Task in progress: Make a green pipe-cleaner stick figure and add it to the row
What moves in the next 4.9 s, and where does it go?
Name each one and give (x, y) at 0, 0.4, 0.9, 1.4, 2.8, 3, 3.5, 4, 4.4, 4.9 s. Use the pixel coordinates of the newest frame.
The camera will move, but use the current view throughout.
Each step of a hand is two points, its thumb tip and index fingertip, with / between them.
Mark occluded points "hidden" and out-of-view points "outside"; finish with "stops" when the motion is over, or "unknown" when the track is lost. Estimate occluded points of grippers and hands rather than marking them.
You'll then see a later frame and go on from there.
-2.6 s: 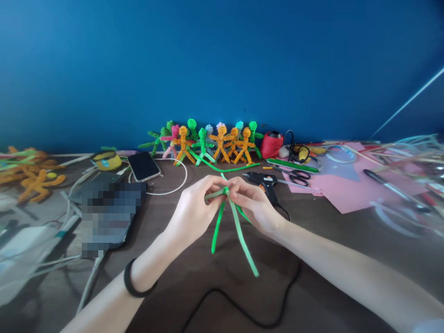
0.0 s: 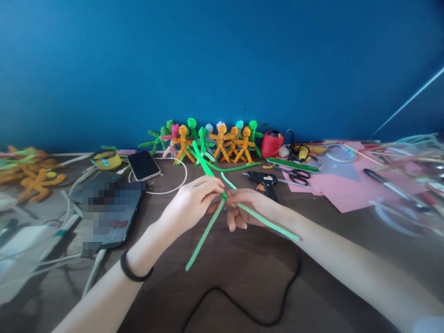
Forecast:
bundle of light and dark green pipe cleaners: (224, 196) (223, 196) (225, 196) (224, 197) (227, 197) (227, 196) (228, 198) (227, 199) (228, 197) (229, 187)
left hand: (216, 192)/(222, 197) (215, 192)/(221, 193) (215, 194)/(220, 198) (219, 197)/(222, 197) (219, 198)/(219, 202) (220, 197)/(219, 201) (223, 198)/(223, 209) (224, 198)/(222, 214) (226, 196)/(227, 206) (225, 194)/(229, 191)
right hand: (227, 200)/(230, 205) (228, 200)/(231, 201) (228, 198)/(234, 199) (228, 196)/(234, 198) (228, 200)/(235, 202) (226, 201)/(234, 202) (227, 204)/(238, 204) (230, 203)/(233, 210) (233, 198)/(234, 207) (234, 191)/(236, 196)

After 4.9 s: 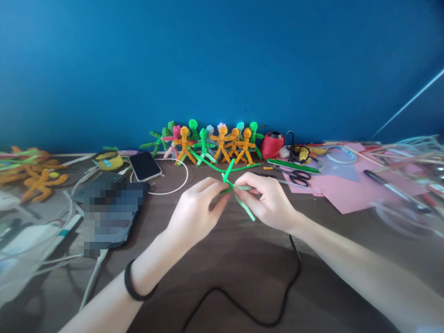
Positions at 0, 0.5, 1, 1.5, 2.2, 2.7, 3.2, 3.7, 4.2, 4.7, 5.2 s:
bundle of light and dark green pipe cleaners: (230, 188) (229, 189) (228, 187) (230, 187) (222, 193) (219, 200) (220, 204) (215, 206) (213, 216) (213, 219) (222, 200)
left hand: (227, 194)/(230, 192) (231, 196)/(232, 198) (225, 193)/(229, 192) (221, 193)/(226, 197) (223, 186)/(230, 194) (217, 181)/(219, 185) (215, 181)/(221, 183) (213, 179)/(215, 182) (230, 192)/(233, 201) (233, 195)/(230, 215) (228, 197)/(222, 213)
right hand: (235, 191)/(237, 197) (234, 194)/(230, 196) (233, 194)/(230, 197) (231, 191)/(224, 184) (235, 193)/(232, 207) (227, 204)/(225, 211) (221, 208)/(226, 214) (221, 208)/(221, 213) (234, 192)/(223, 190) (236, 193)/(230, 195) (237, 179)/(245, 196)

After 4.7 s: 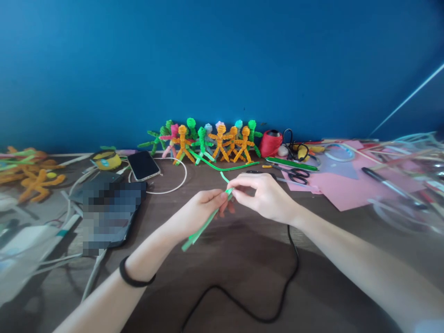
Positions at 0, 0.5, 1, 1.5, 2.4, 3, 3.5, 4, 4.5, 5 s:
bundle of light and dark green pipe cleaners: (210, 217) (220, 199) (221, 203) (223, 203) (222, 210) (224, 219) (227, 220) (226, 194) (230, 200) (225, 209)
left hand: (230, 193)/(227, 214) (225, 195)/(219, 211) (229, 198)/(223, 214) (229, 199)/(226, 216) (230, 192)/(238, 206) (237, 208)/(241, 220) (231, 214)/(233, 221) (223, 204)/(232, 203) (226, 197)/(225, 207) (231, 193)/(237, 209)
right hand: (233, 192)/(228, 193) (234, 177)/(242, 195) (231, 184)/(245, 199) (234, 183)/(252, 194) (232, 191)/(246, 203) (233, 193)/(245, 210) (232, 191)/(245, 202) (240, 174)/(258, 187) (240, 174)/(259, 186) (234, 183)/(252, 195)

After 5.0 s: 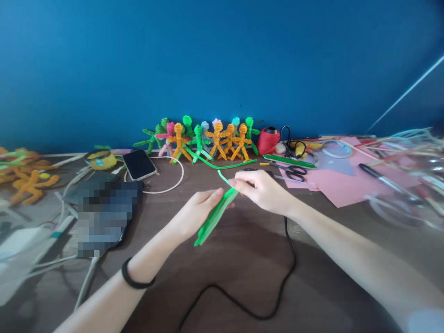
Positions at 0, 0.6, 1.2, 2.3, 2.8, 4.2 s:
bundle of light and dark green pipe cleaners: (220, 208) (224, 204) (224, 200) (217, 214) (215, 213) (199, 207)
left hand: (226, 192)/(232, 207) (232, 199)/(234, 215) (228, 202)/(226, 217) (227, 199)/(225, 209) (226, 198)/(226, 210) (208, 192)/(205, 198)
right hand: (229, 181)/(247, 194) (227, 187)/(241, 205) (229, 176)/(247, 192) (224, 194)/(226, 193) (223, 196)/(226, 195) (213, 175)/(217, 176)

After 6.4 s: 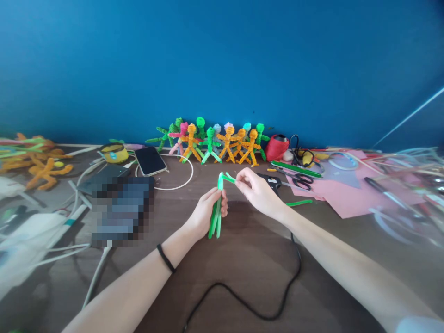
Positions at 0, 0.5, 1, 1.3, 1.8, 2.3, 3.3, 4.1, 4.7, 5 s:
long dark green pipe cleaner: (267, 199) (267, 204) (267, 205) (268, 205) (267, 205) (267, 207) (265, 212) (267, 215) stops
left hand: (226, 191)/(224, 197) (230, 194)/(228, 201) (231, 195)/(231, 205) (228, 193)/(232, 205) (227, 190)/(230, 205) (229, 191)/(229, 206) (231, 191)/(233, 209) (232, 187)/(226, 195) (231, 184)/(227, 194) (236, 194)/(238, 187)
right hand: (236, 183)/(237, 185) (229, 189)/(234, 193) (227, 192)/(231, 189) (227, 193)/(232, 191) (229, 192)/(234, 192) (232, 192)/(234, 191) (232, 195)/(236, 193) (231, 194)/(237, 192) (233, 195)/(237, 191) (236, 194)/(238, 193)

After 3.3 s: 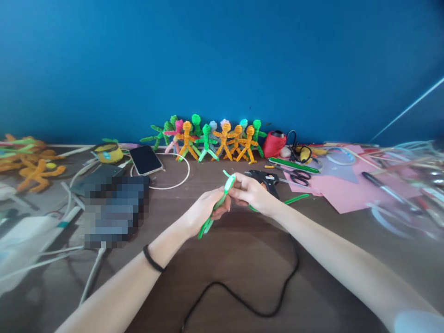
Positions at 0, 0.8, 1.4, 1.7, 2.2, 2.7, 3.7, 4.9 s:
bundle of light and dark green pipe cleaners: (217, 205) (215, 207) (217, 208) (219, 206) (218, 208) (219, 209) (218, 211) (223, 178)
long dark green pipe cleaner: (260, 210) (262, 214) (263, 215) (265, 215) (263, 216) (263, 215) (262, 194) (260, 193)
left hand: (225, 190)/(227, 208) (226, 185)/(220, 194) (225, 183)/(221, 193) (229, 193)/(232, 186) (228, 193)/(225, 191) (227, 192)/(226, 188) (228, 191)/(225, 188) (231, 185)/(228, 197)

